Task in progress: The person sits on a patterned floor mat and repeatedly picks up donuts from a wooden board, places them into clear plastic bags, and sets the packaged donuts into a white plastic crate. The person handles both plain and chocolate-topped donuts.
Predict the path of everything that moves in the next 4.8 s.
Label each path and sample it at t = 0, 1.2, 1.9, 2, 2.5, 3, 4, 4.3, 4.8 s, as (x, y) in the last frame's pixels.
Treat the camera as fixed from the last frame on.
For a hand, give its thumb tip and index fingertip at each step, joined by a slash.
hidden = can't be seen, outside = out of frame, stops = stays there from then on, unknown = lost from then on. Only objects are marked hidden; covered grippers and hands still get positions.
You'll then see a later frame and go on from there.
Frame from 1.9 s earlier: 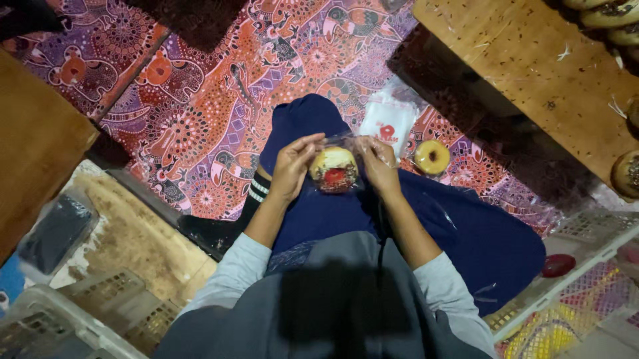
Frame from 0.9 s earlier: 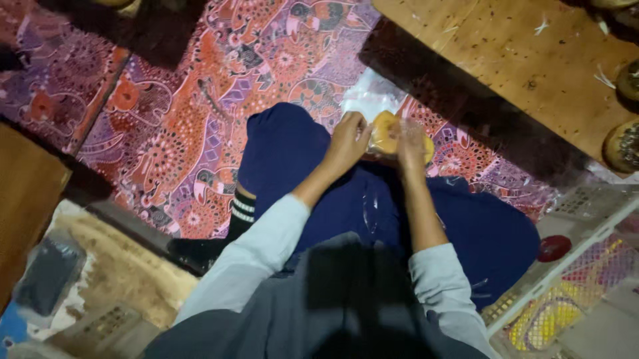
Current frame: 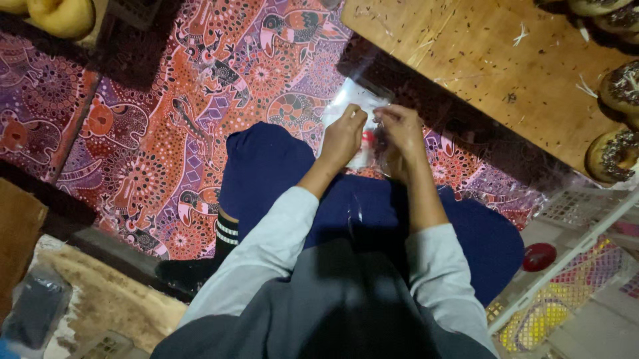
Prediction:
chocolate and cheese donut: hidden outside (391, 79) (376, 74) (362, 92) (311, 160) (271, 232) (291, 224) (277, 192)
clear bag with red logo: (367, 135) (355, 42) (348, 45) (360, 53) (357, 85) (305, 153) (276, 222) (293, 220) (282, 185)
left hand: (362, 126)/(363, 116) (351, 43)/(345, 20) (314, 39)/(338, 25) (326, 50)/(347, 26) (381, 130)/(362, 111) (320, 185)/(306, 160) (257, 206)/(263, 198) (263, 199)/(250, 179) (253, 201)/(259, 202)
right hand: (378, 114)/(382, 107) (490, 9)/outside (387, 111)/(416, 68) (374, 101)/(405, 57) (367, 114)/(393, 76) (327, 168)/(329, 131) (343, 178)/(348, 151) (308, 211)/(303, 188) (321, 176)/(323, 186)

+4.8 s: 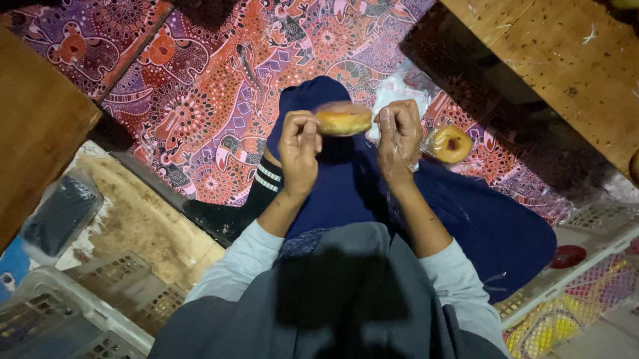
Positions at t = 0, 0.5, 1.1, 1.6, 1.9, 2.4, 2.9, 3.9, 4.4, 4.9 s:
chocolate and cheese donut: (343, 120) (354, 128) (455, 137) (539, 211) (616, 306) hidden hidden hidden hidden hidden
clear bag with red logo: (343, 119) (350, 128) (451, 137) (527, 210) (612, 307) hidden hidden hidden hidden hidden
chocolate and cheese donut: outside outside outside outside outside outside outside outside (547, 8) (451, 45)
clear bag with red logo: hidden hidden hidden (443, 116) (412, 103) (403, 98) (427, 90) (454, 2) outside (475, 18)
left hand: (313, 130)/(317, 134) (335, 136)/(334, 142) (452, 134)/(438, 125) (506, 174)/(507, 166) (413, 97)/(408, 81) (393, 88)/(394, 85) (411, 72)/(406, 41) (427, 1)/outside outside (435, 27)/(454, 22)
right hand: (384, 113)/(382, 127) (378, 140)/(378, 139) (466, 120)/(482, 119) (533, 222)/(539, 204) (606, 303)/(607, 299) (593, 241)/(616, 238) (431, 87)/(431, 82) outside (535, 27)/outside (441, 64)/(488, 26)

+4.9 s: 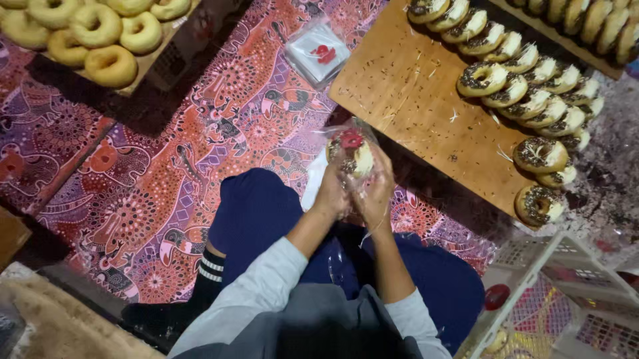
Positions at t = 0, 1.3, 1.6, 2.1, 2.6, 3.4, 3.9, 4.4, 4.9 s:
chocolate and cheese donut: (350, 155) (257, 246) (260, 244) (263, 243) (267, 247) (265, 249) (260, 236) (281, 192) (356, 199)
clear bag with red logo: (350, 148) (260, 239) (262, 238) (265, 237) (271, 241) (272, 243) (266, 234) (282, 192) (360, 201)
left hand: (334, 145)/(350, 138) (257, 220)/(261, 215) (254, 224)/(259, 218) (232, 208)/(245, 199) (253, 216)/(261, 221) (253, 219)/(257, 221) (244, 210)/(246, 212) (263, 201)/(264, 205) (326, 184)/(324, 169)
right hand: (340, 174)/(370, 144) (263, 229)/(249, 214) (318, 195)/(318, 179) (287, 231)/(281, 218) (304, 210)/(302, 206) (323, 212)/(319, 215) (300, 215)/(297, 215) (311, 208)/(316, 203) (364, 195)/(375, 185)

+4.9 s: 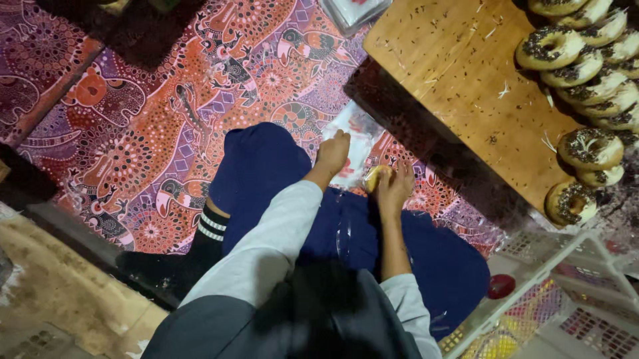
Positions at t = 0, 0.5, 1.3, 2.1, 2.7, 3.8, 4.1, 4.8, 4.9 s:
chocolate and cheese donut: (377, 178) (392, 192) stops
clear bag with red logo: (377, 177) hidden hidden (395, 190) stops
chocolate and cheese donut: (549, 48) (549, 48) (549, 48) (557, 50) (404, 134) (335, 179) (292, 215) (293, 218) (291, 222)
clear bag with red logo: (348, 162) (354, 155) (414, 132) (367, 79) (389, 108) (324, 174) (295, 208) (293, 212) (292, 214)
left hand: (343, 153)/(343, 137) (349, 149)/(351, 144) (401, 171)/(408, 160) (335, 56)/(360, 62) (346, 89)/(381, 80) (340, 208)/(341, 190) (278, 193)/(286, 189) (271, 195)/(282, 190) (271, 195)/(282, 190)
right hand: (383, 172)/(397, 163) (379, 139)/(400, 129) (406, 156)/(420, 131) (533, 72)/(591, 36) (384, 159)/(429, 127) (339, 193)/(341, 160) (300, 200)/(321, 205) (308, 199)/(303, 195) (304, 206)/(301, 201)

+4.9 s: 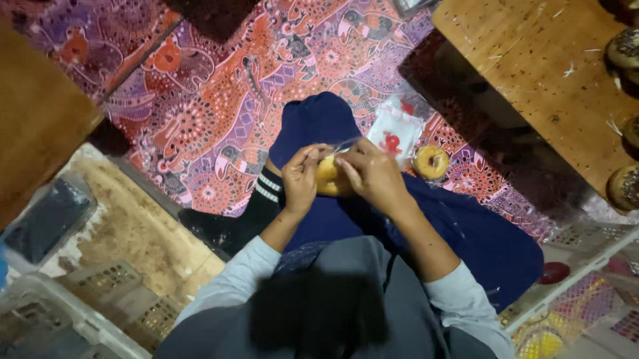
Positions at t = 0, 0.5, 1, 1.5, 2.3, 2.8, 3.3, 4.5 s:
chocolate and cheese donut: (332, 176) (336, 188) (341, 165) (332, 172) (341, 181) (351, 185) stops
clear bag with red logo: (332, 170) (336, 183) (342, 160) (332, 166) (342, 181) (351, 184) stops
left hand: (313, 151)/(323, 148) (319, 155)/(325, 151) (324, 156)/(329, 147) (298, 141)/(307, 133) (320, 160)/(330, 159) (336, 176)/(343, 170) (338, 178)/(344, 173) (334, 172)/(342, 166)
right hand: (347, 158)/(344, 153) (333, 167)/(324, 143) (368, 176)/(370, 147) (349, 166)/(343, 153) (404, 155)/(411, 137) (359, 189)/(363, 174) (355, 181)/(358, 172) (354, 178)/(354, 166)

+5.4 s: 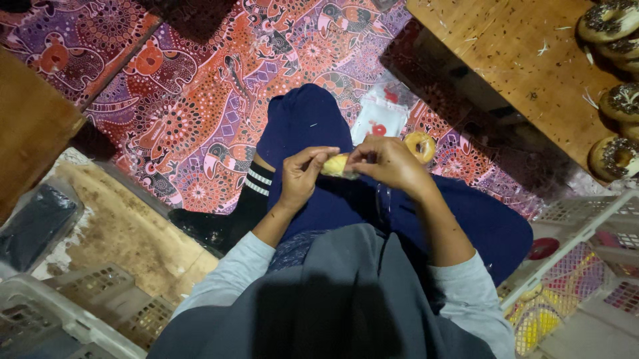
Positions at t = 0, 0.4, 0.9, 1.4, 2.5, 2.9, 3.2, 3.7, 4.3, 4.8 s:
chocolate and cheese donut: (336, 165) (325, 160) (337, 124) (352, 144) (437, 143) stops
clear bag with red logo: (337, 166) (326, 162) (337, 124) (350, 142) (437, 143) stops
chocolate and cheese donut: (622, 103) (622, 103) (622, 103) (622, 103) (622, 103) (622, 103) (622, 103) (624, 103) (499, 67) (503, 78)
clear bag with red logo: hidden hidden hidden (387, 123) (394, 112) (460, 88) (483, 109) (458, 90) (410, 72) (387, 61)
left hand: (324, 155)/(332, 150) (301, 138)/(311, 141) (304, 120)/(304, 130) (333, 144)/(329, 147) (395, 91)/(388, 59) (442, 111)/(451, 96) (468, 92)/(475, 76) (443, 57)/(457, 65) (398, 45)/(411, 48) (374, 41)/(389, 44)
right hand: (352, 169)/(355, 163) (358, 169)/(357, 131) (370, 123)/(372, 136) (372, 145)/(378, 136) (403, 101)/(403, 92) (443, 105)/(458, 80) (454, 134)/(464, 112) (611, 126)/outside (498, 70)/(552, 61) (597, 62)/(605, 64)

